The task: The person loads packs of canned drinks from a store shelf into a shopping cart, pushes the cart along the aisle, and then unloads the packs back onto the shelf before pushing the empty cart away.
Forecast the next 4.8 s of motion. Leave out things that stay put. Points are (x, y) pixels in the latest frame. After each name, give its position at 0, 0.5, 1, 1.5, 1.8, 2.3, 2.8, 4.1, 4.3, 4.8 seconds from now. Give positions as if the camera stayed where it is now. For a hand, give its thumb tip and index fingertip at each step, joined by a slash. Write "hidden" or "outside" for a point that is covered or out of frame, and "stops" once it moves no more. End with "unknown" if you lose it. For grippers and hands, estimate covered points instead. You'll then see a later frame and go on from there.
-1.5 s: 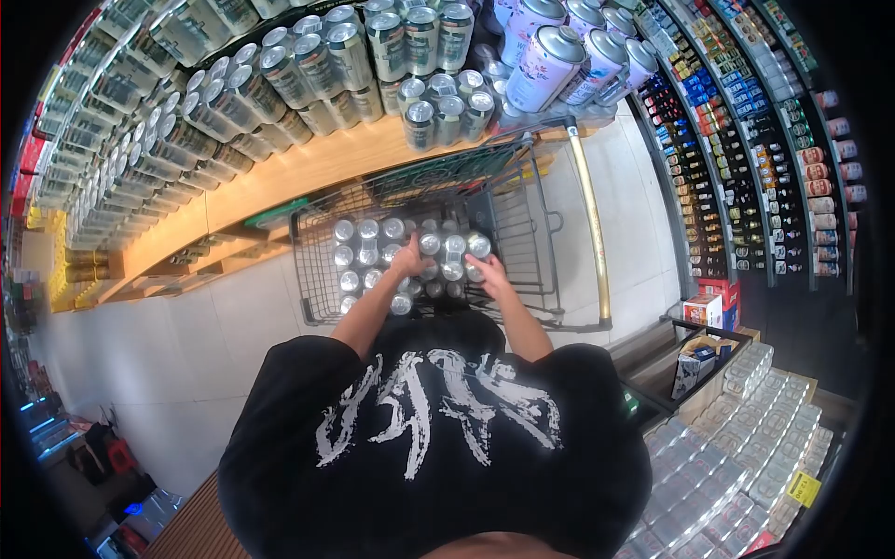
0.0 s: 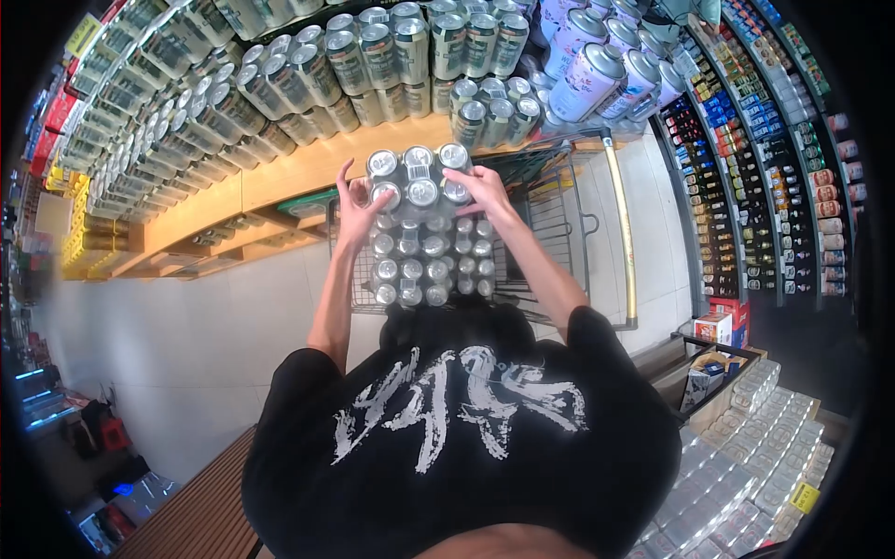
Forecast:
metal shopping cart: (478, 240) (478, 240) (478, 240) (478, 240) (478, 240) (471, 241) (470, 248) (415, 306) (410, 309) (394, 298)
six-pack of green cans: (418, 179) (393, 130) (402, 118) (410, 125) stops
left hand: (391, 195)/(354, 162) (376, 154)/(339, 117) (384, 138)/(366, 105) (392, 137)/(360, 113) (365, 244)/(348, 225) (373, 310)/(369, 311) (365, 316)/(355, 313) (339, 386)/(332, 375) (332, 385)/(325, 373) (311, 367)/(307, 356)
right hand: (448, 171)/(460, 182) (416, 124)/(435, 127) (426, 114)/(445, 112) (457, 161)/(479, 137) (605, 234)/(617, 228) (618, 274)/(623, 283) (610, 295)/(614, 295) (558, 343)/(563, 339) (549, 346)/(552, 350) (534, 340)/(539, 343)

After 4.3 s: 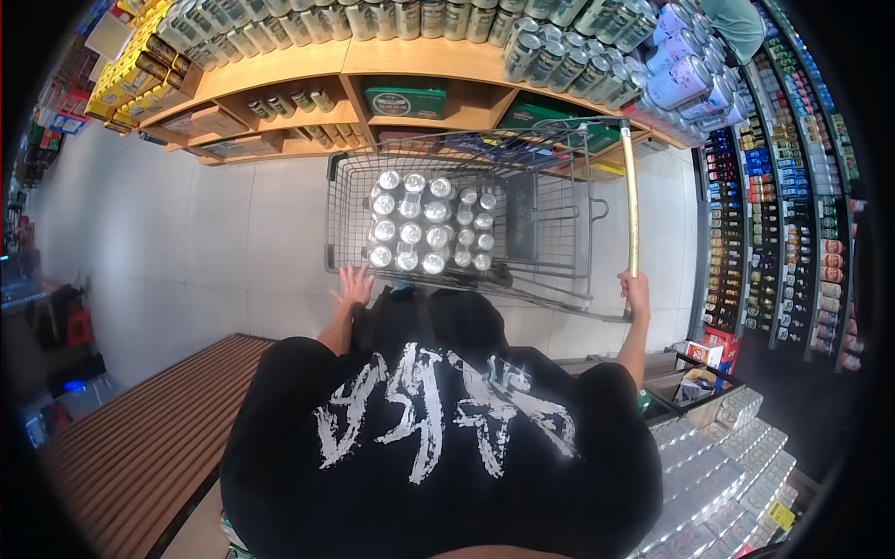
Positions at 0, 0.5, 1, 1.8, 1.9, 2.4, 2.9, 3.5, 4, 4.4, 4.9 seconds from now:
metal shopping cart: (478, 221) (465, 208) (460, 197) (457, 191) stops
six-pack of green cans: (413, 197) (413, 197) (413, 197) (413, 197) (413, 197) (413, 197) (413, 197) (392, 155) (405, 115) (427, 83) (449, 37)
left hand: (372, 278)/(366, 266) (354, 253)/(350, 243) (347, 234)/(345, 224) (345, 223)/(343, 216) (345, 222)/(344, 215) (325, 195)/(328, 191) (360, 142)/(354, 148) (370, 125)/(363, 140) (366, 133)/(367, 109) (385, 71)/(375, 71) (418, 30)/(408, 31)
right hand: (621, 274)/(623, 278) (608, 266)/(610, 272) (601, 249)/(603, 254) (600, 232)/(601, 236) (601, 230)/(602, 233) (532, 208)/(546, 196) (426, 146)/(447, 155) (402, 136)/(420, 150) (415, 126)/(435, 115) (445, 65)/(453, 78) (468, 27)/(477, 40)

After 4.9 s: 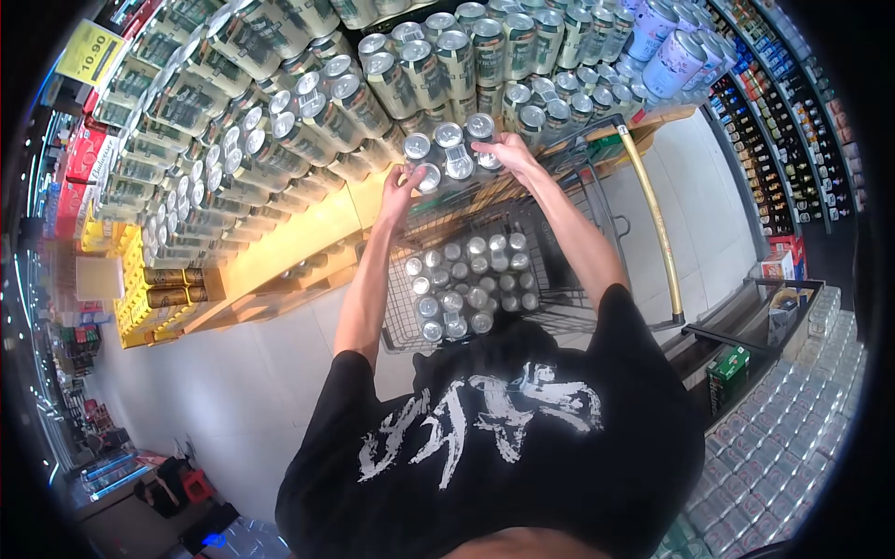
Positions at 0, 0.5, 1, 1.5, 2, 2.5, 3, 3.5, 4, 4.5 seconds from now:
six-pack of green cans: (452, 154) (457, 138) (464, 131) stops
six-pack of green cans: (453, 316) (453, 316) (453, 316) (453, 316) (458, 314) (458, 322) (433, 284) (373, 212) (373, 178) (383, 184)
left hand: (421, 170)/(411, 176) (441, 171)/(424, 157) (453, 160)/(431, 151) (431, 303)/(412, 303) (425, 312)/(428, 318) (431, 334)/(426, 343) (420, 329)/(404, 315) (343, 225)/(343, 228) (354, 189)/(346, 193) (348, 210)/(331, 210)
right hand: (472, 145)/(483, 147) (478, 130)/(495, 127) (493, 137)/(498, 139) (492, 306)/(500, 304) (471, 303)/(484, 306) (477, 320)/(487, 314) (462, 294)/(482, 289) (395, 198)/(396, 190) (398, 170)/(399, 167) (410, 195)/(428, 164)

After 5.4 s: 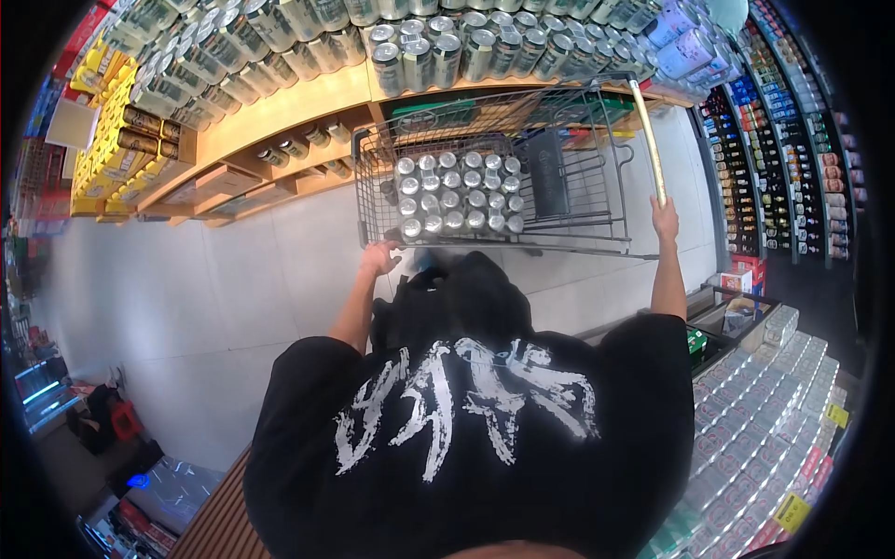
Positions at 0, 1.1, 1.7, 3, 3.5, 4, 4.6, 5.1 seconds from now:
metal shopping cart: (503, 182) (477, 217) (434, 216) (382, 192) stops
six-pack of green cans: (495, 211) (495, 211) (495, 211) (495, 211) (383, 234) (386, 239) (386, 241) (373, 233)
left hand: (401, 260)/(399, 245) (384, 295)/(365, 292) (363, 296)/(338, 286) (293, 270)/(293, 265) (342, 242)/(341, 241) (358, 224)/(346, 217) (359, 225)/(345, 209) (334, 219)/(319, 202)
right hand: (654, 194)/(660, 201) (622, 233)/(626, 243) (587, 225)/(591, 232) (430, 207)/(430, 199) (395, 237)/(406, 231) (390, 227)/(400, 224) (391, 226)/(413, 226) (371, 223)/(394, 218)

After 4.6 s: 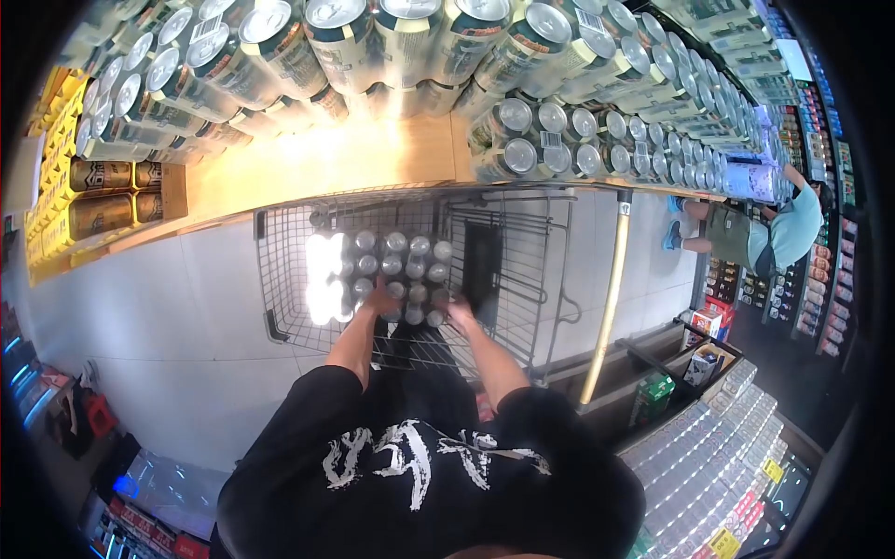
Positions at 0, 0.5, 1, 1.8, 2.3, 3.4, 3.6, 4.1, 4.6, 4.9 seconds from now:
metal shopping cart: (441, 277) (441, 277) (441, 277) (441, 277) (441, 277) (441, 277) (441, 277) (432, 277) (424, 284) (411, 293)
six-pack of green cans: (417, 303) (420, 319) (401, 305) (401, 184) (403, 144) (423, 138) stops
left hand: (403, 305)/(381, 275) (396, 327)/(367, 292) (361, 381)/(325, 363) (342, 223)/(322, 162) (373, 187)/(350, 118) (368, 219)/(333, 178) (338, 300)/(330, 269) (327, 338)/(317, 331) (327, 356)/(310, 342) (309, 368)/(299, 356)
right hand: (434, 303)/(451, 296) (434, 329)/(460, 326) (434, 381)/(471, 392) (422, 186)/(466, 183) (423, 126)/(459, 124) (483, 258)/(493, 233) (594, 312)/(610, 301) (596, 316)/(598, 323) (592, 323)/(594, 329) (582, 338)/(585, 341)

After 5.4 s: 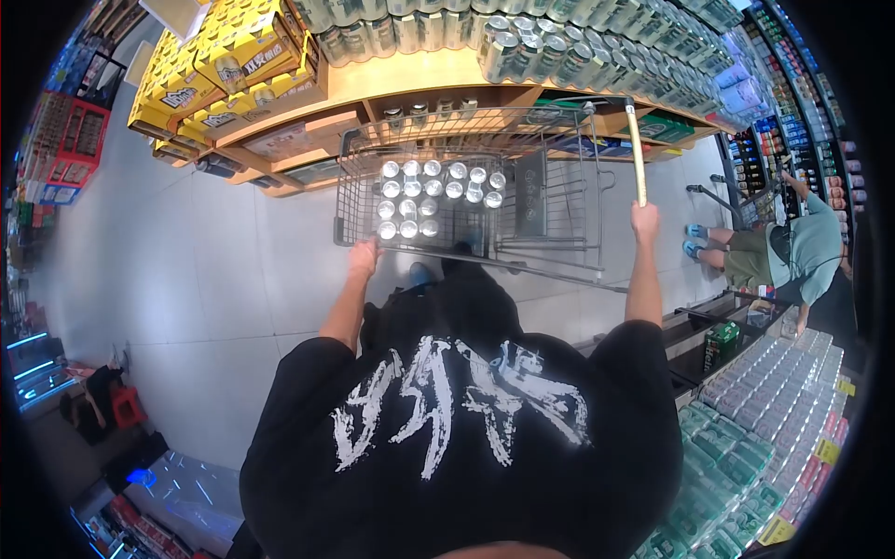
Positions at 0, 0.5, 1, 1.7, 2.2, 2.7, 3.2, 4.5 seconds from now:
metal shopping cart: (487, 193) (459, 184) (452, 179) (460, 179) stops
six-pack of green cans: (475, 184) (475, 184) (475, 184) (475, 184) (475, 184) (442, 213) (439, 219) (443, 201)
left hand: (384, 251)/(372, 243) (360, 248)/(349, 243) (352, 245)/(343, 239) (379, 214)/(379, 202) (429, 168)/(425, 159) (435, 167)/(422, 155) (435, 169)/(420, 154) (436, 145)/(415, 129)
right hand: (635, 201)/(639, 206) (610, 180)/(616, 185) (603, 172)/(610, 178) (586, 148)/(592, 145) (468, 185)/(475, 182) (472, 179)/(475, 174) (463, 181)/(473, 176) (476, 157)/(494, 159)

